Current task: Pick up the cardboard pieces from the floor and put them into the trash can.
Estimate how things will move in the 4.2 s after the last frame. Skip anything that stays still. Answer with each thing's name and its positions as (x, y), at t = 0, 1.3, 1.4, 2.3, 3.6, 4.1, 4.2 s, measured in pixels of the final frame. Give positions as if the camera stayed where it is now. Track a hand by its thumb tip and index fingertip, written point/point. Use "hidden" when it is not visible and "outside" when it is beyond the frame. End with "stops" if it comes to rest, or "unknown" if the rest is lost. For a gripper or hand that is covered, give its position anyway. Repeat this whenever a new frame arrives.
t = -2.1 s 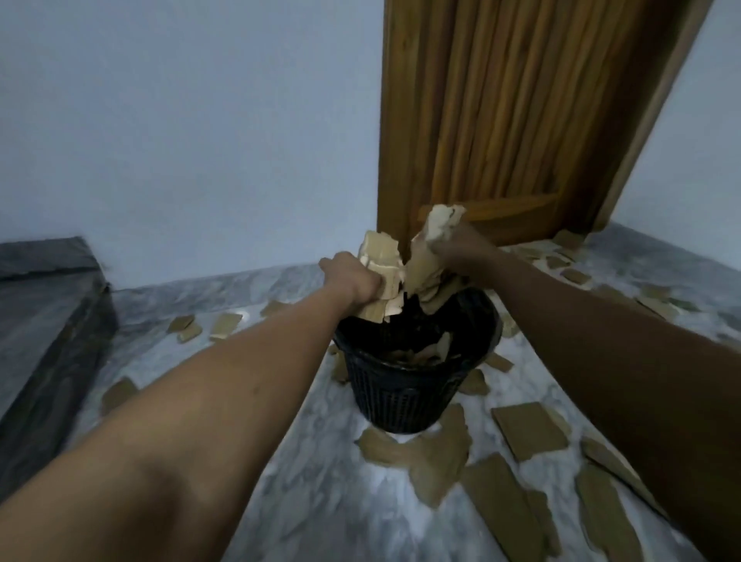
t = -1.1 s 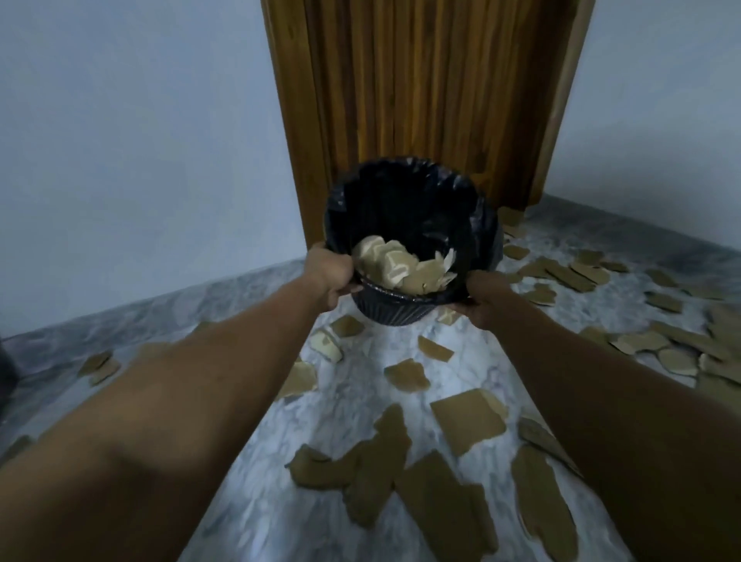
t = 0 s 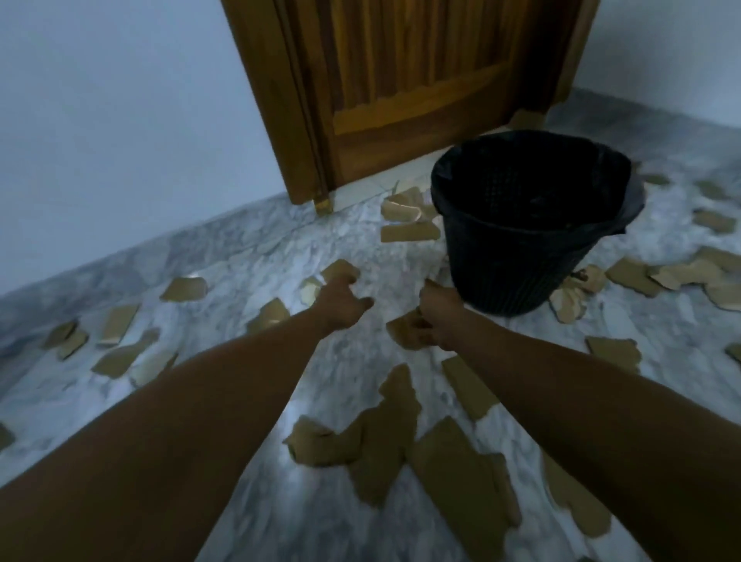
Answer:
bunch of cardboard scraps: hidden hidden outside (39, 353) (12, 348) (30, 352) (32, 353)
bunch of cardboard scraps: (153, 367) (133, 381) (136, 377) (116, 370) (107, 311) (101, 339) (104, 338)
left hand: (379, 296)/(355, 277) outside (4, 445)/outside (70, 370)/(80, 368) (59, 350)/(35, 337) (74, 357)/(31, 347) (72, 357)/(37, 347)
right hand: (417, 292)/(414, 297) (115, 395)/(145, 338) (115, 400)/(150, 346) (98, 388)/(135, 344) (99, 316)/(129, 307) (97, 336)/(131, 308) (97, 335)/(135, 307)

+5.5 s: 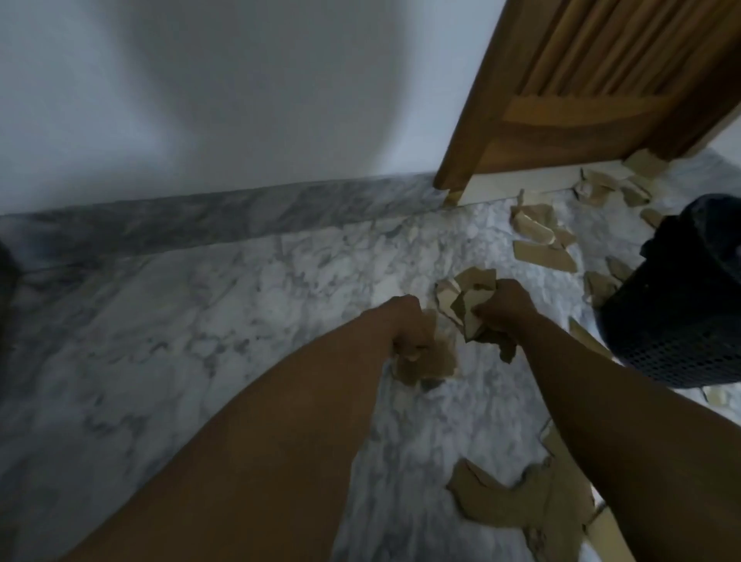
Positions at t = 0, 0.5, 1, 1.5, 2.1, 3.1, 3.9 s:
bunch of cardboard scraps: (425, 353) (433, 354) (422, 380) (315, 350) (455, 320) (450, 331) outside
bunch of cardboard scraps: (478, 307) (474, 300) (499, 318) (387, 329) (523, 316) (462, 278) outside
left hand: (430, 339)/(416, 328) (433, 362)/(412, 341) (411, 379)/(402, 355) (313, 353)/(297, 347) (451, 319)/(438, 314) (454, 333)/(438, 312) outside
right hand: (479, 309)/(480, 302) (468, 290)/(483, 280) (496, 306)/(500, 311) (379, 319)/(405, 319) (518, 309)/(522, 309) (463, 284)/(465, 285) outside

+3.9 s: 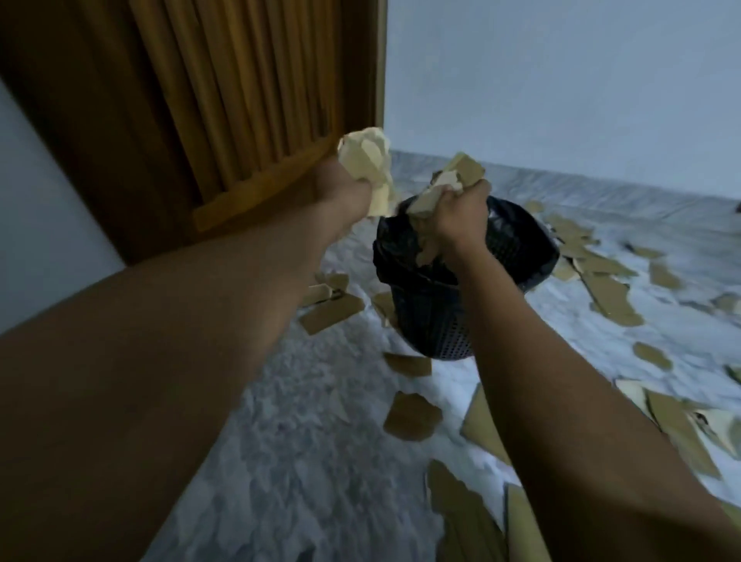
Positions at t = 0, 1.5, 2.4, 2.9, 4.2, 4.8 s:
stack of cardboard pieces: hidden outside (456, 486) (464, 507) (495, 419) (590, 458)
stack of cardboard pieces: (465, 519) (478, 534) outside outside (541, 452) (708, 544)
left hand: (370, 179)/(348, 161) outside (470, 469)/(462, 447) (453, 522)/(457, 480) (501, 441)/(470, 394) (609, 472)/(561, 415)
right hand: (447, 183)/(460, 187) outside outside/(568, 558) outside (590, 461)/(591, 464) (708, 522)/outside

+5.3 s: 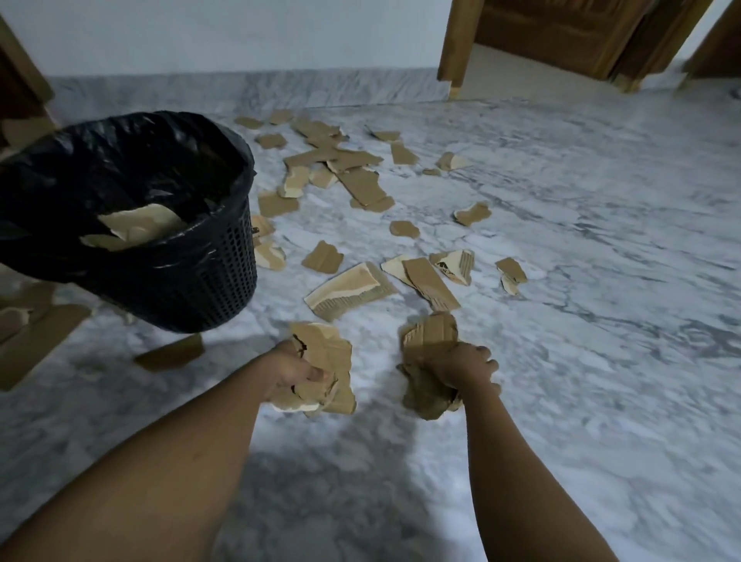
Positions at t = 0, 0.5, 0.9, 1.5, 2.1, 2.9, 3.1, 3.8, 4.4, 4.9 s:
stack of cardboard pieces: (317, 369) (418, 392) (439, 417) (338, 383) (339, 301) (357, 301) (357, 312) (358, 306) (1, 134) hidden
stack of cardboard pieces: (431, 364) (523, 339) (528, 354) (476, 371) (406, 405) (417, 349) (441, 284) (419, 280) (89, 125) hidden
left hand: (338, 376)/(305, 353) (419, 404)/(405, 355) (431, 431)/(440, 383) (352, 390)/(343, 370) (353, 303)/(336, 296) (367, 304)/(337, 302) (365, 310)/(339, 310) (367, 301)/(343, 299) outside/(11, 137) outside
right hand: (416, 353)/(460, 349) (506, 327)/(509, 342) (511, 346)/(518, 354) (467, 361)/(471, 374) (396, 406)/(417, 389) (416, 350)/(428, 344) (430, 276)/(440, 290) (408, 278)/(431, 268) (50, 101)/(95, 66) (213, 207)/(236, 203)

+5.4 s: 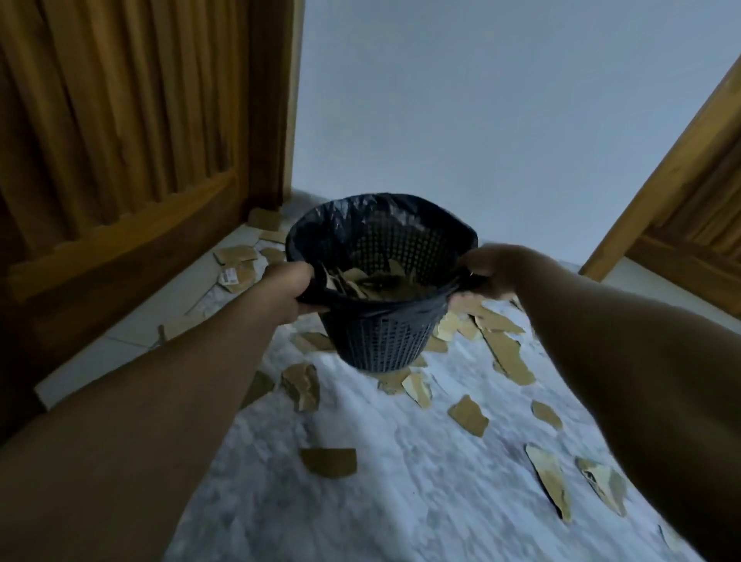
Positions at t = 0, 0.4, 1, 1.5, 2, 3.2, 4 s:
black trash can with liner: (380, 282) (365, 178) (420, 247) (408, 264) (416, 265) stops
bunch of cardboard scraps: (329, 461) (329, 461) (329, 461) (329, 461) (329, 461) (337, 461) (313, 389)
bunch of cardboard scraps: hidden (393, 364) (393, 364) (393, 364) (393, 364) (377, 389) (373, 366)
left hand: (313, 276)/(313, 278) (334, 199)/(320, 186) (405, 257)/(398, 254) (404, 248)/(398, 260) (375, 374)/(377, 345) (329, 450)/(323, 437) (313, 391)/(306, 370)
right hand: (453, 276)/(445, 281) (438, 216)/(433, 222) (477, 254)/(476, 255) (466, 259)/(462, 267) (467, 327)/(483, 339) (365, 393)/(379, 386) (364, 360)/(380, 356)

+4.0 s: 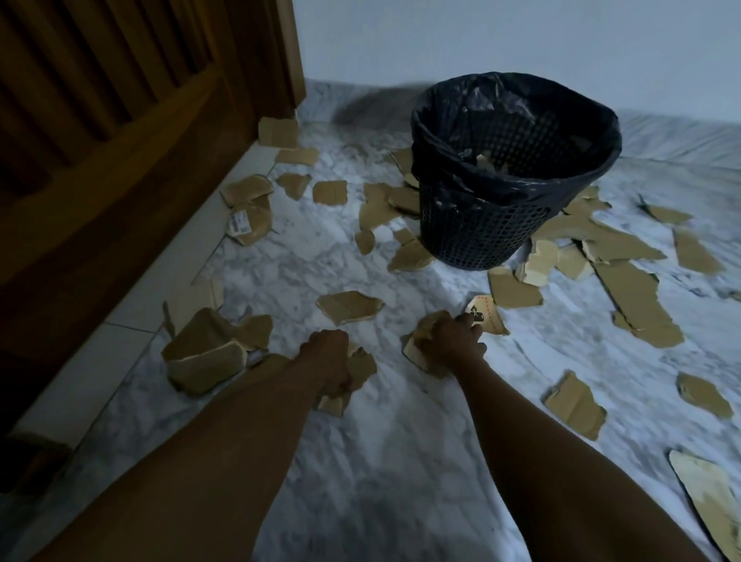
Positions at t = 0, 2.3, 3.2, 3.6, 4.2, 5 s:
bunch of cardboard scraps: (350, 378) (213, 386) (220, 367) (207, 318) (223, 337) (378, 332)
bunch of cardboard scraps: (428, 343) (372, 376) (287, 361) (362, 325) (364, 333) (454, 349)
left hand: (350, 380)/(340, 349) (216, 378)/(222, 350) (222, 379)/(205, 341) (222, 305)/(150, 298) (235, 337)/(181, 315) (388, 328)/(364, 308)
right hand: (416, 334)/(439, 321) (356, 364)/(380, 348) (275, 365)/(286, 342) (352, 324)/(377, 307) (350, 331)/(376, 317) (464, 327)/(459, 334)

